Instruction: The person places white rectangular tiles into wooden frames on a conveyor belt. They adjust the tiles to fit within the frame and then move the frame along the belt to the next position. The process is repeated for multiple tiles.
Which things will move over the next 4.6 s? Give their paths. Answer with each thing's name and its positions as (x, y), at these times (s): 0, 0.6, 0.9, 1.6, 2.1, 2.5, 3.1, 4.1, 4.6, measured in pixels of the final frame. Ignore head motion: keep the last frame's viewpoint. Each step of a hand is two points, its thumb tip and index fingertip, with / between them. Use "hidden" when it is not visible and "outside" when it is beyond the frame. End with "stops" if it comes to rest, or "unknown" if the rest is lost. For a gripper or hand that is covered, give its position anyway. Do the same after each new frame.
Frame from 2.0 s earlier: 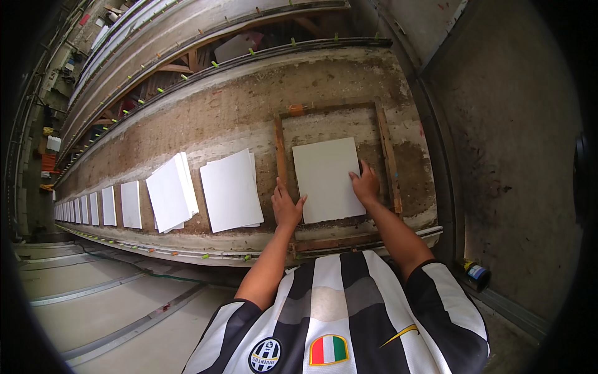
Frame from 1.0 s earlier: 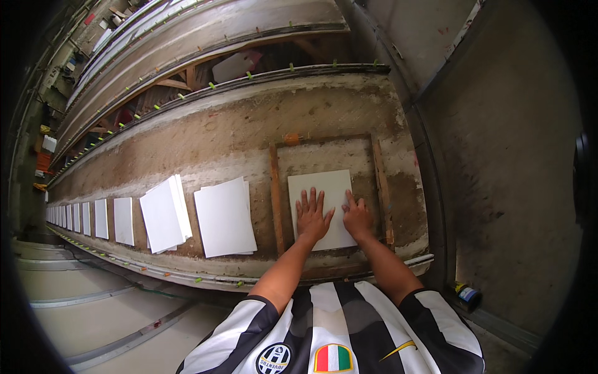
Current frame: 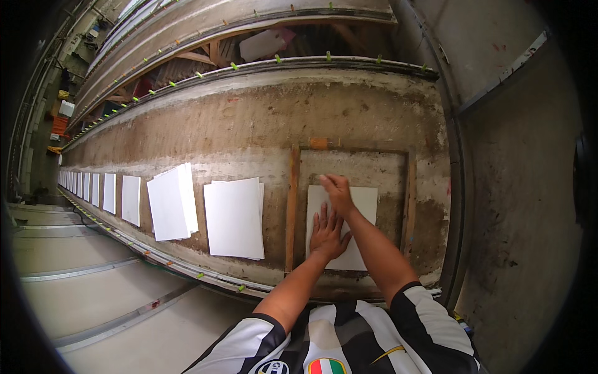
wooden frame with orange tape: (350, 217) (350, 217) (350, 217) (350, 217) (350, 219) (350, 221) (357, 207) (384, 211) (384, 217)
right hand: (322, 178)/(324, 186) (348, 193)/(353, 200) (356, 230)/(356, 238) (383, 234)/(390, 233) (395, 250)/(413, 237) (399, 251)/(413, 238) (412, 245)/(428, 230) (447, 221)/(458, 195) (445, 208)/(444, 183)

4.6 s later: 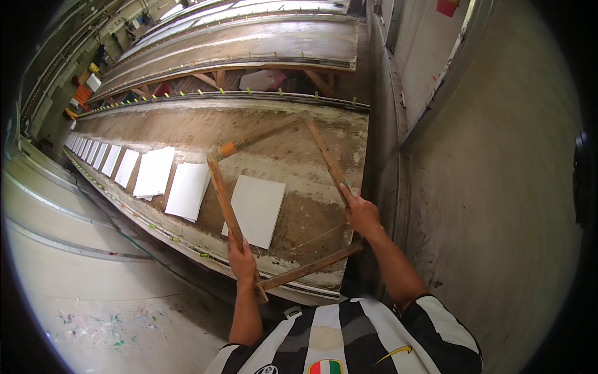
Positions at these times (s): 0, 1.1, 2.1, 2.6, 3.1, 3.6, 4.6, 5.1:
wooden frame with orange tape: (285, 203) (254, 208) (253, 200) (260, 173) (266, 159) (269, 141) (273, 120) (278, 117)
left hand: (244, 240)/(228, 227) (241, 260)/(225, 254) (255, 256)/(240, 257) (271, 228)/(256, 233) (279, 213)/(266, 218) (287, 192)/(273, 198) (296, 161)/(283, 166) (301, 157)/(288, 161)
right hand: (348, 209)/(343, 183) (315, 185)/(299, 170) (299, 158)/(282, 150) (297, 133)/(277, 127) (304, 119)/(284, 113) (301, 105)/(283, 100) (300, 91)/(283, 88) (301, 85)/(285, 82)

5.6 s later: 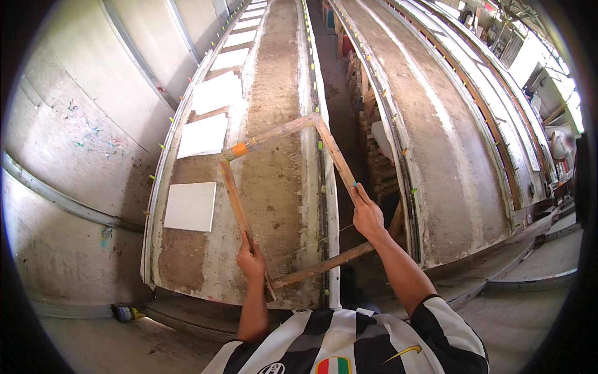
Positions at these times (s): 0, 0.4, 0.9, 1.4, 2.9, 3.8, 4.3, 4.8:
wooden frame with orange tape: (292, 200) (311, 200) (282, 224) (255, 242) (255, 252) (257, 247) stops
left hand: (254, 241)/(243, 231) (274, 247)/(260, 238) (257, 274)/(241, 268) (250, 294)/(235, 296) (275, 295)/(264, 306) (278, 293)/(266, 303) (267, 269)/(251, 282) (276, 199)/(260, 209)
right hand: (359, 210)/(354, 187) (376, 205)/(370, 183) (346, 205)/(334, 188) (309, 205)/(291, 192) (281, 201)/(262, 199) (289, 200)/(268, 197) (275, 201)/(266, 192) (224, 153)/(232, 158)

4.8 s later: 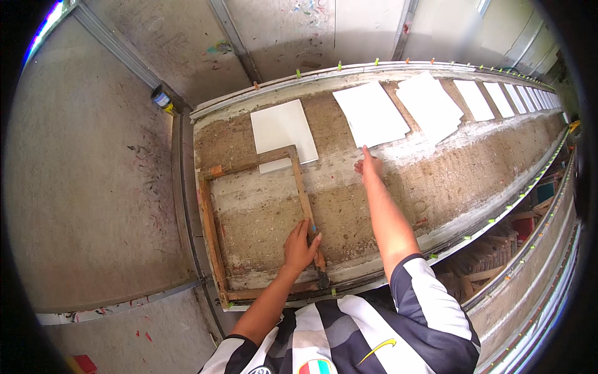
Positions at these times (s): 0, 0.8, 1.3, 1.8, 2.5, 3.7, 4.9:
white rectangular tile: (370, 114) (355, 125) (258, 227) (266, 220) (260, 231) (256, 232) (256, 234)
left hand: (320, 236)/(305, 219) (294, 224)/(280, 213) (232, 225)/(229, 215) (224, 235)/(211, 228) (236, 243)/(216, 233) (232, 242)/(216, 233) (253, 236)/(238, 220)
right hand: (363, 146)/(362, 156) (394, 156)/(396, 152) (303, 178)/(304, 171) (290, 204)/(299, 191) (287, 211)/(296, 198) (280, 216)/(293, 203) (283, 220)/(290, 205)

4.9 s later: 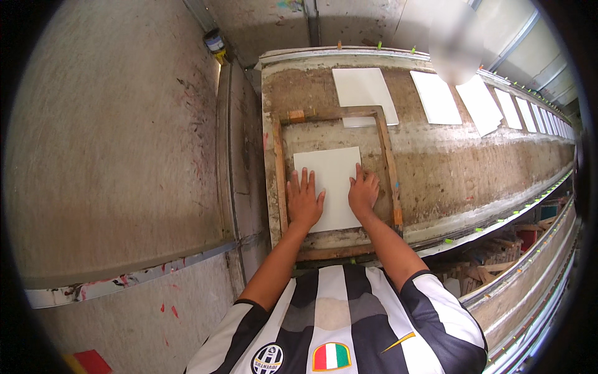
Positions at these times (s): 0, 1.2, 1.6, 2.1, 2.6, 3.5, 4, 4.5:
wooden frame with orange tape: (335, 181) (335, 181) (335, 181) (335, 181) (335, 181) (341, 185) (377, 171) (418, 164)
right hand: (351, 180)/(361, 166) (343, 195)/(356, 174) (335, 171)/(341, 151) (342, 185)/(351, 164) (376, 183)/(393, 169) (393, 195)/(402, 187) (426, 178)/(434, 169) (451, 171)/(456, 161)

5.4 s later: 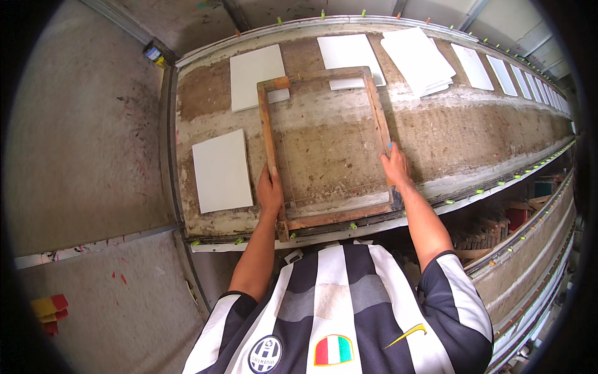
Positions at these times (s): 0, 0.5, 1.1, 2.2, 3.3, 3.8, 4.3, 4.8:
white rectangular tile: (418, 61) (418, 61) (418, 61) (408, 61) (326, 120) (326, 149) (325, 152) (323, 153)
left hand: (274, 169)/(266, 163) (276, 171)/(267, 164) (303, 152)/(288, 140) (395, 102)/(384, 102) (297, 126)/(287, 119) (294, 164)/(266, 154) stops
right hand: (382, 155)/(392, 143) (382, 155)/(392, 144) (384, 148)/(395, 142) (413, 102)/(416, 92) (355, 126)/(370, 103) (351, 154)/(364, 135) (348, 157)/(362, 138) (348, 161)/(363, 145)

